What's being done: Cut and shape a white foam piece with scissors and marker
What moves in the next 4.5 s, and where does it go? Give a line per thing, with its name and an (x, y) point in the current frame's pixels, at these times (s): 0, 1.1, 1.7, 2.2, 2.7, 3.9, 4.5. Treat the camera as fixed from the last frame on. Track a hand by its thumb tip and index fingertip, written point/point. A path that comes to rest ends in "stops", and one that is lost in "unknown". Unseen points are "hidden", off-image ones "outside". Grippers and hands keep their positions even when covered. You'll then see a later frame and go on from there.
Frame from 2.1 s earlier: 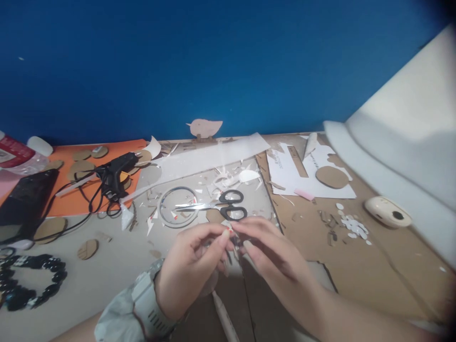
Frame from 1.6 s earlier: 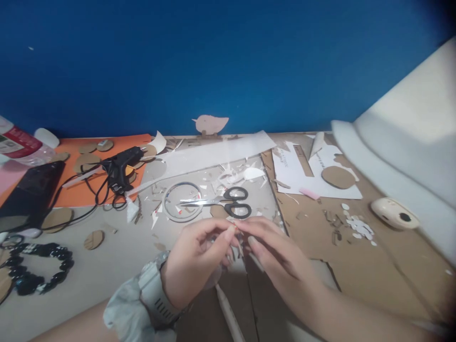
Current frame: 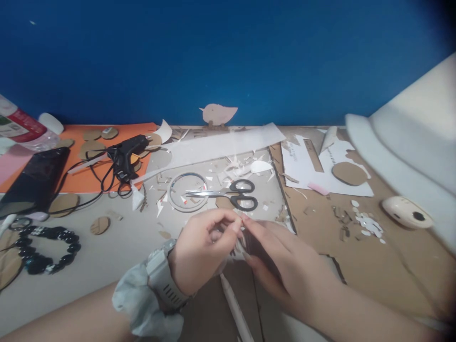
small white tape strip with red tip: (240, 221) (254, 233) (251, 229) (251, 231) (251, 226) (249, 226) (247, 229)
left hand: (237, 223)/(244, 230) (250, 234)/(250, 259) (248, 233)/(247, 257) (248, 234)/(245, 254) (248, 233)/(248, 253) (245, 225)/(252, 244) (244, 228)/(241, 251)
right hand: (253, 252)/(239, 220) (260, 231)/(262, 241) (257, 226)/(261, 242) (256, 226)/(261, 239) (256, 224)/(260, 238) (257, 220)/(252, 226) (254, 226)/(255, 238)

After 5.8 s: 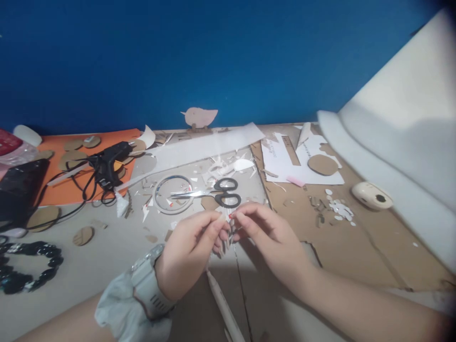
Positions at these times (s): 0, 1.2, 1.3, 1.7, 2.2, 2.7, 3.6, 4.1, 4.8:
small white tape strip with red tip: (229, 219) (231, 224) (231, 224) (232, 221) (232, 222) (233, 225) (228, 233) (227, 236) (225, 242)
left hand: (224, 219)/(230, 233) (225, 224)/(232, 242) (225, 224)/(235, 239) (227, 228)/(238, 240) (229, 229)/(237, 250) (228, 228)/(229, 229) (221, 234)/(223, 243) (222, 234)/(220, 247) (224, 231)/(222, 242)
right hand: (237, 215)/(234, 221) (235, 217)/(231, 216) (236, 217)/(234, 222) (236, 226)/(233, 222) (238, 223)/(238, 227) (243, 222)/(242, 225) (230, 234)/(230, 240) (231, 237)/(230, 248) (228, 238)/(228, 250)

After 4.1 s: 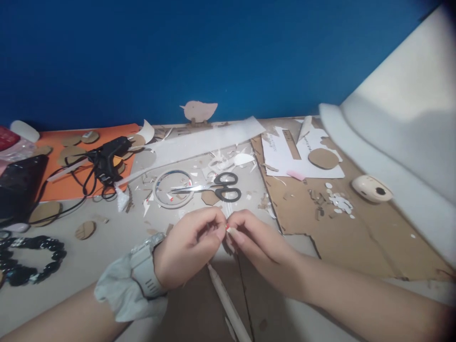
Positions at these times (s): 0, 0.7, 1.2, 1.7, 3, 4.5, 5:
white foam cutout: hidden hidden hidden (207, 257) (211, 241) (208, 233) (204, 227)
small white tape strip with red tip: (227, 228) (226, 235) (225, 221) (225, 221) (241, 222) (251, 227) (248, 262)
left hand: (222, 227)/(220, 239) (225, 224)/(223, 234) (223, 212)/(224, 222) (220, 211)/(220, 216) (222, 235)/(210, 225) (211, 226)/(208, 226) (202, 230)/(210, 223)
right hand: (232, 230)/(231, 240) (228, 230)/(229, 242) (229, 219)/(230, 229) (230, 217)/(232, 227) (251, 213)/(247, 226) (261, 216)/(255, 229) (254, 252)/(257, 263)

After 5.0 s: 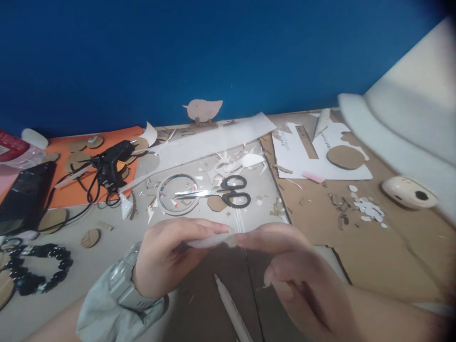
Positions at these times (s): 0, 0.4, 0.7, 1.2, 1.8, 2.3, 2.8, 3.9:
small white tape strip with red tip: (262, 287) (259, 278) (257, 276) (250, 253) (237, 254) (240, 258) (230, 267) (231, 292)
left hand: (209, 243)/(217, 239) (209, 241)/(211, 237) (212, 238)/(213, 234) (210, 216)/(214, 219) (214, 227)/(215, 197) (204, 217)/(211, 192) (223, 244)/(232, 208) (215, 244)/(235, 219)
right hand: (270, 273)/(274, 291) (271, 272)/(270, 284) (267, 268)/(265, 277) (263, 249)/(256, 260) (249, 243)/(242, 255) (239, 236)/(245, 256) (238, 254)/(238, 270) (241, 284)/(239, 292)

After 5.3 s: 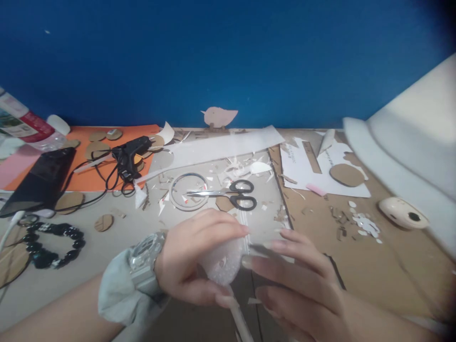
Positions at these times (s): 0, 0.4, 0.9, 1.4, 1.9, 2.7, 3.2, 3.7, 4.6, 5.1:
white foam cutout: (222, 261) (222, 258) (223, 260) (220, 255) (225, 256) (221, 246) (215, 242) (218, 242) (231, 246) (231, 244)
small white tape strip with red tip: (254, 300) (252, 294) (248, 271) (258, 297) (251, 297) (251, 279) (255, 277) (259, 276) (252, 239) (251, 238)
left hand: (235, 309)/(257, 233) (231, 288)/(255, 229) (242, 277)/(250, 238) (227, 255)/(253, 238) (230, 253)/(250, 234) (218, 237)/(234, 217) (226, 250)/(235, 216) (233, 257)/(236, 215) (242, 251)/(246, 215) (240, 246)/(244, 211)
right hand: (264, 295)/(254, 298) (268, 281)/(258, 292) (267, 268)/(255, 275) (282, 292)/(262, 295) (273, 292)/(258, 297) (262, 269)/(254, 281) unknown

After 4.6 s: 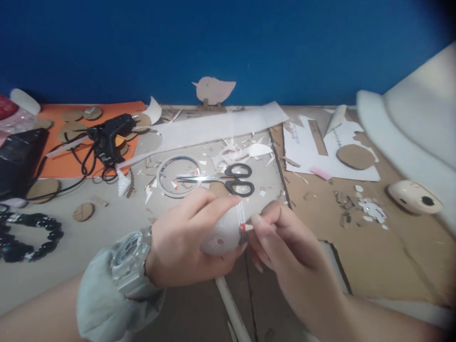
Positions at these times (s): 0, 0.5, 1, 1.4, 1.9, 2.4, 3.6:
white foam cutout: (223, 235) (223, 233) (219, 228) (220, 228) (219, 227) (225, 229) (220, 226)
small white tape strip with red tip: (247, 227) (246, 226) (238, 229) (242, 222) (238, 226) (237, 230) (238, 226)
left hand: (235, 240)/(241, 201) (234, 235)/(238, 196) (233, 230)/(233, 192) (234, 231)/(235, 194) (233, 231)/(235, 192) (226, 234)/(238, 202) (230, 231)/(236, 194)
right hand: (258, 218)/(266, 243) (257, 216)/(265, 243) (247, 221)/(250, 240) (252, 216)/(254, 236) (247, 223)/(248, 236) (243, 229)/(247, 243) (245, 222)/(250, 243)

